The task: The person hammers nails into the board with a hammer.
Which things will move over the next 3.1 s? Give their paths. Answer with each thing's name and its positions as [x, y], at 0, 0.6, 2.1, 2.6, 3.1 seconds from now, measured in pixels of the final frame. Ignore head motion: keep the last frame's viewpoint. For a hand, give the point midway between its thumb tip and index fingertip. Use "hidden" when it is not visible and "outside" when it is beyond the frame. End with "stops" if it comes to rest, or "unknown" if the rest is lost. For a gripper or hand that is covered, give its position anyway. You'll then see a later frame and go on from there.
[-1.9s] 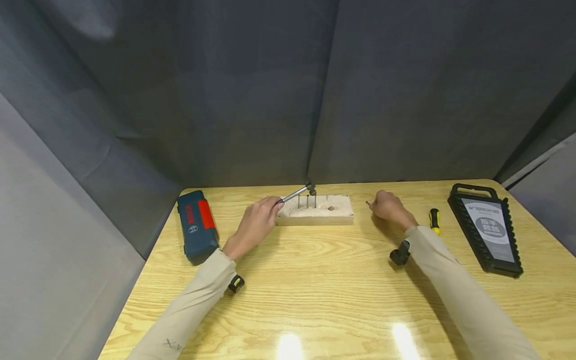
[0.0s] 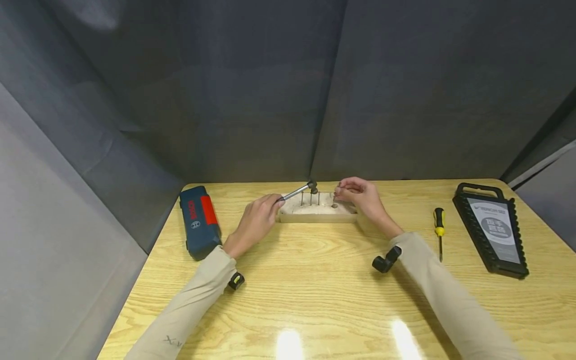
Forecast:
small claw hammer: [288, 195] [289, 196] [297, 176] [302, 192] [299, 187]
left hand: [292, 203] [293, 202] [302, 184] [304, 199] [302, 195]
right hand: [346, 189] [334, 196] [335, 195] [334, 197] [340, 190]

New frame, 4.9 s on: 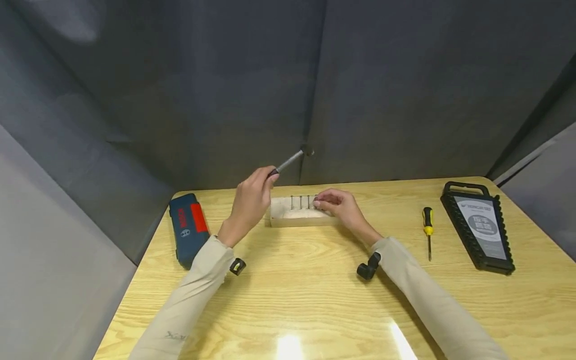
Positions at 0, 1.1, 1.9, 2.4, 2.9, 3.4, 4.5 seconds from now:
small claw hammer: [281, 167] [292, 190] [292, 199] [290, 187] [288, 198] [263, 183] [253, 214]
left hand: [287, 177] [295, 196] [296, 207] [292, 194] [294, 208] [279, 190] [266, 217]

